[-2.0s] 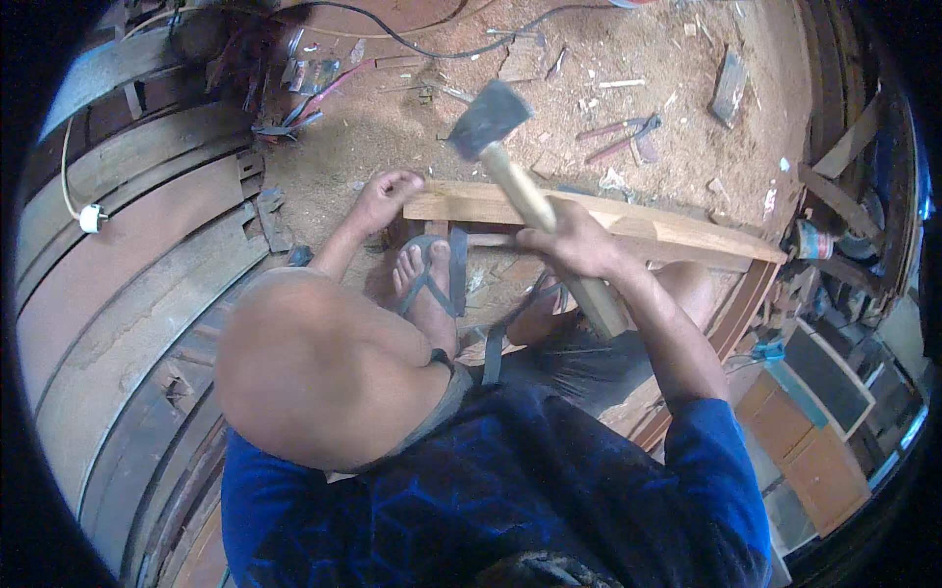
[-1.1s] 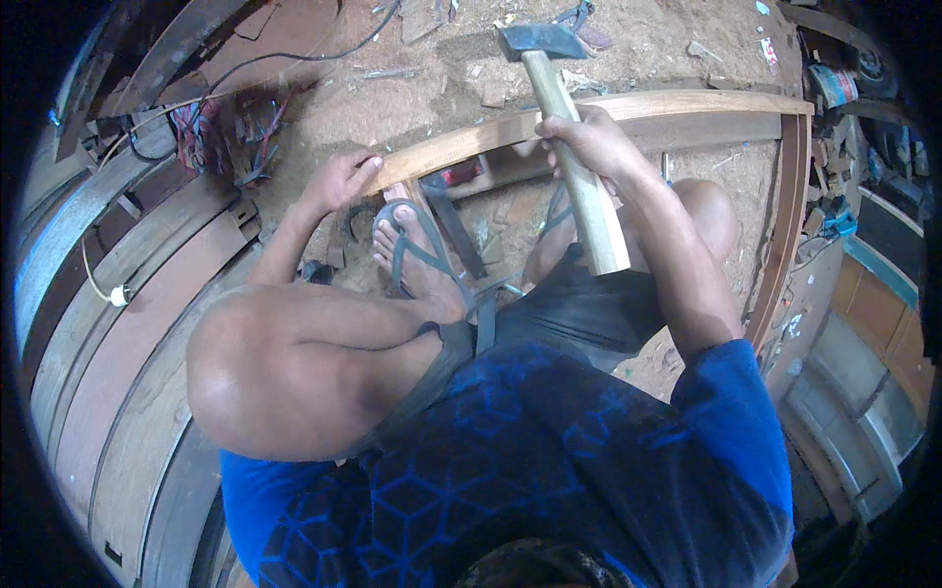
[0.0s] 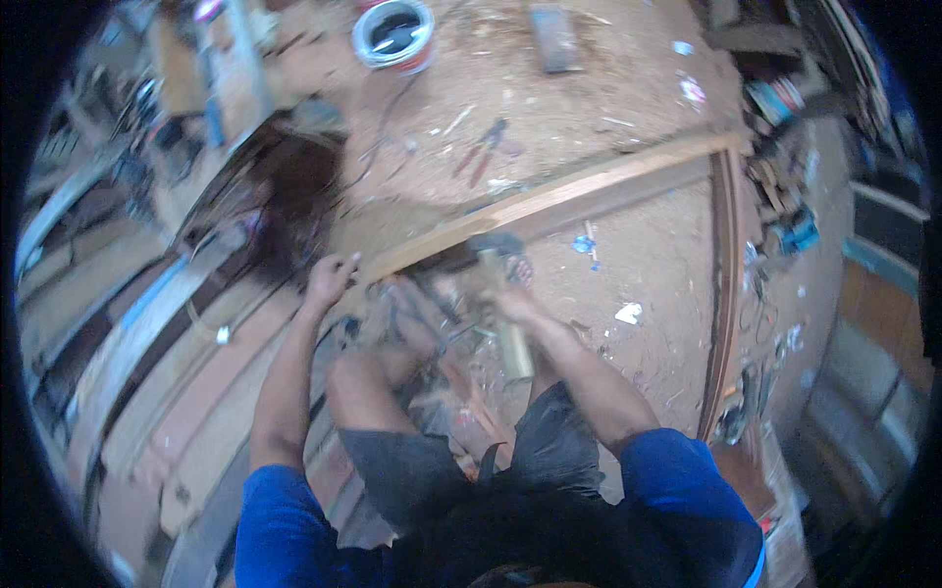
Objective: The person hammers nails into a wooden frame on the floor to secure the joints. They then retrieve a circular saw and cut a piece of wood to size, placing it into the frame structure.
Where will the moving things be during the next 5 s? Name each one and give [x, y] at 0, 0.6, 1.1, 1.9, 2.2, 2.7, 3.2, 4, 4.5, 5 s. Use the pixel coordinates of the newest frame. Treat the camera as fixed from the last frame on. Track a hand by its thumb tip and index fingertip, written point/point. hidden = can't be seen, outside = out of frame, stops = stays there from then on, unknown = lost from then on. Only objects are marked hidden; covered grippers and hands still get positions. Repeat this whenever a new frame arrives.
wooden-handled sledge hammer: [502, 294] [494, 145] stops
teal circular saw: hidden outside outside outside outside outside [855, 159] [737, 376] [713, 460] [801, 409]
black saw power cord with plug: [375, 147] [375, 147] [375, 147] [375, 147] [380, 139] [477, 72] [371, 390] [443, 474] [475, 473] [595, 413]
left hand: [356, 262]/[353, 277] [314, 390]/[324, 398] [415, 168]/[412, 180] [398, 77]/[407, 86] [380, 77]/[395, 90] [469, 50]/[480, 47] [241, 401]/[248, 397] [349, 509]/[369, 505] [438, 481]/[450, 474] [625, 434]/[628, 428]
right hand: [478, 294]/[476, 298] [522, 273]/[519, 259] [696, 197]/[692, 201] outside outside outside [867, 178]/[861, 169] [758, 337]/[751, 348] [728, 433]/[719, 432] [783, 406]/[779, 395]

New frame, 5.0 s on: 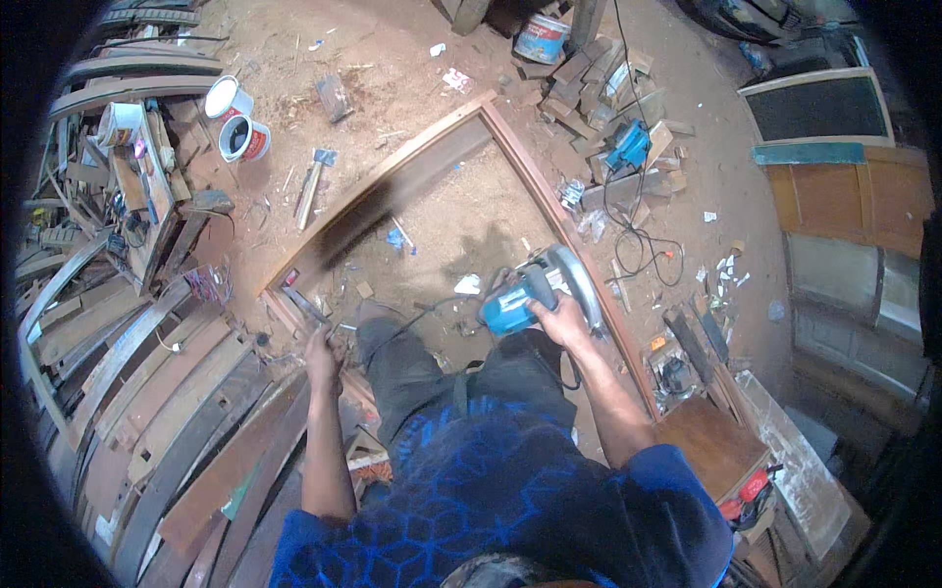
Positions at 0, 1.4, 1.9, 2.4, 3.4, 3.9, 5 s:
teal circular saw: [542, 295] [515, 102] [517, 80] [484, 84] [476, 76] [467, 85] [471, 91]
black saw power cord with plug: [368, 350] [472, 256] [428, 188] stops
left hand: [322, 332]/[333, 331] [490, 248]/[492, 259] [490, 134]/[495, 142] [479, 106]/[476, 111] [504, 89]/[498, 96] [503, 85]/[497, 96] [503, 81]/[497, 112]
right hand: [533, 304]/[545, 299] [520, 159]/[523, 151] [516, 112]/[516, 114] [504, 142]/[499, 141] [509, 111]/[510, 113] [507, 113]/[507, 107] [506, 121]/[510, 130]

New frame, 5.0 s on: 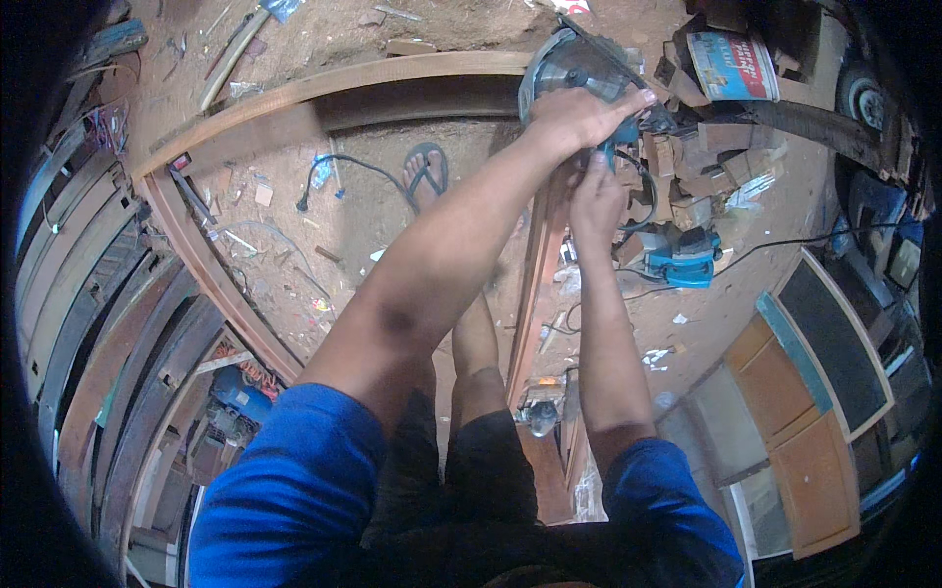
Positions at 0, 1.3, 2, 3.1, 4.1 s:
teal circular saw: [584, 94] [598, 91] [618, 155] [465, 358] hidden
black saw power cord with plug: [375, 168] [375, 168] [329, 302] [450, 415] [373, 433]
left hand: [653, 106]/[586, 120] [533, 102]/[529, 113] [338, 330]/[329, 325] [393, 450]/[439, 430] [445, 522]/[445, 515]
right hand: [587, 160]/[580, 167] [582, 148]/[578, 131] [599, 181]/[603, 174] [427, 488]/[414, 472] [274, 451]/[282, 449]

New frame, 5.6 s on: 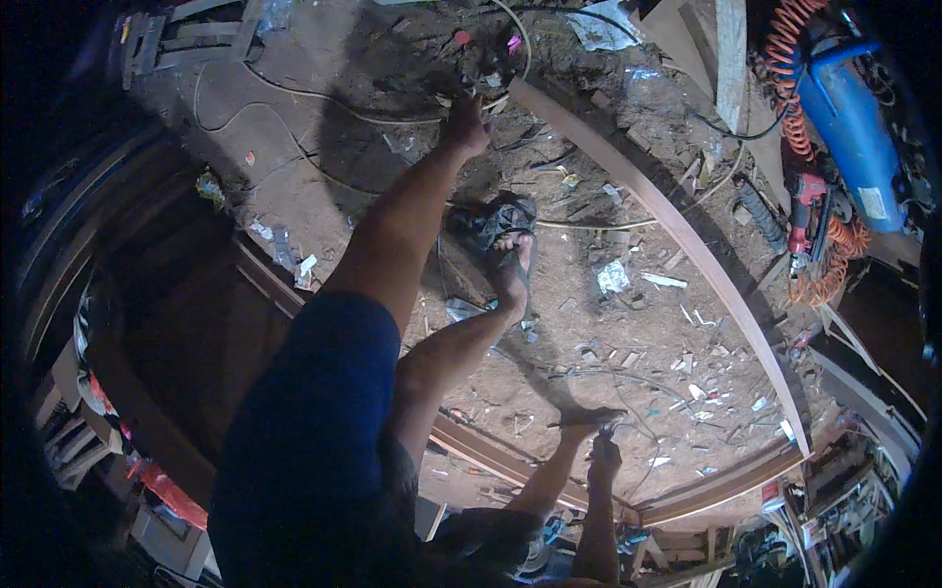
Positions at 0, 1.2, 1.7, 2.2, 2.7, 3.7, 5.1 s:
black saw power cord with plug: [608, 434] [558, 285] [543, 488] [638, 484] [767, 390] outside outside
white power strip: hidden [464, 289] [426, 281] [475, 474] [74, 449] outside outside
left hand: [484, 121]/[472, 93] [401, 295]/[460, 313] [457, 372]/[444, 317] [492, 467]/[504, 443] [99, 429]/[132, 368] outside outside
right hand: [599, 438]/[596, 440] [488, 445]/[488, 413] [532, 477]/[558, 452] [529, 506]/[536, 476] [755, 469]/[764, 445] outside outside

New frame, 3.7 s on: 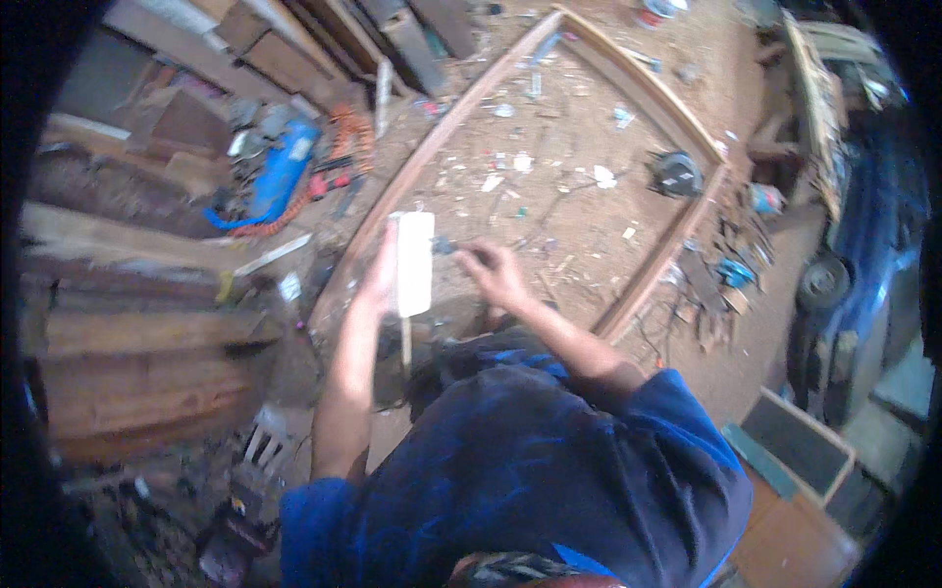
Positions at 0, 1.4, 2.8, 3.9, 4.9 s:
teal circular saw: [674, 175] [674, 175] [674, 175] [677, 177] [736, 169]
black saw power cord with plug: [523, 240] [531, 219] [658, 152] stops
white power strip: [414, 263] [435, 258] hidden hidden hidden
left hand: [387, 222]/[425, 232] [446, 235]/[445, 237] [590, 48]/[582, 55] [681, 110]/[678, 109] [711, 150]/[705, 146]
right hand: [456, 258]/[457, 251] [462, 271]/[466, 260] [696, 194]/[689, 201] [671, 156]/[671, 171] [730, 162]/[733, 166]

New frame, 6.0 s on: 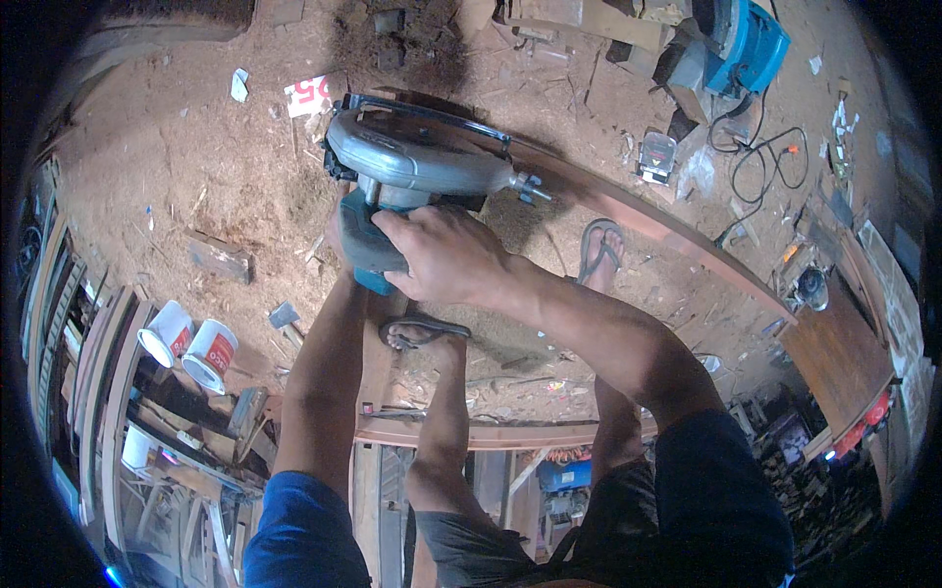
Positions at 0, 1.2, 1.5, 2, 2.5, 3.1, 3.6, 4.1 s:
teal circular saw: [412, 176] [358, 166] [345, 172] [491, 490] outside [379, 573] [352, 508] [358, 478]
left hand: [367, 201]/[366, 189] [356, 202]/[356, 191] [363, 196]/[365, 185] [345, 295]/[341, 273] [368, 501]/[367, 493] [353, 530]/[354, 520] [357, 464]/[362, 455] [354, 448]/[355, 438]
right hand: [387, 280]/[381, 219] [334, 269]/[333, 215] [339, 268]/[330, 217] [548, 470]/[557, 439] [454, 556]/[458, 541] [409, 551]/[405, 540] [380, 501]/[377, 491] [382, 485]/[376, 473]

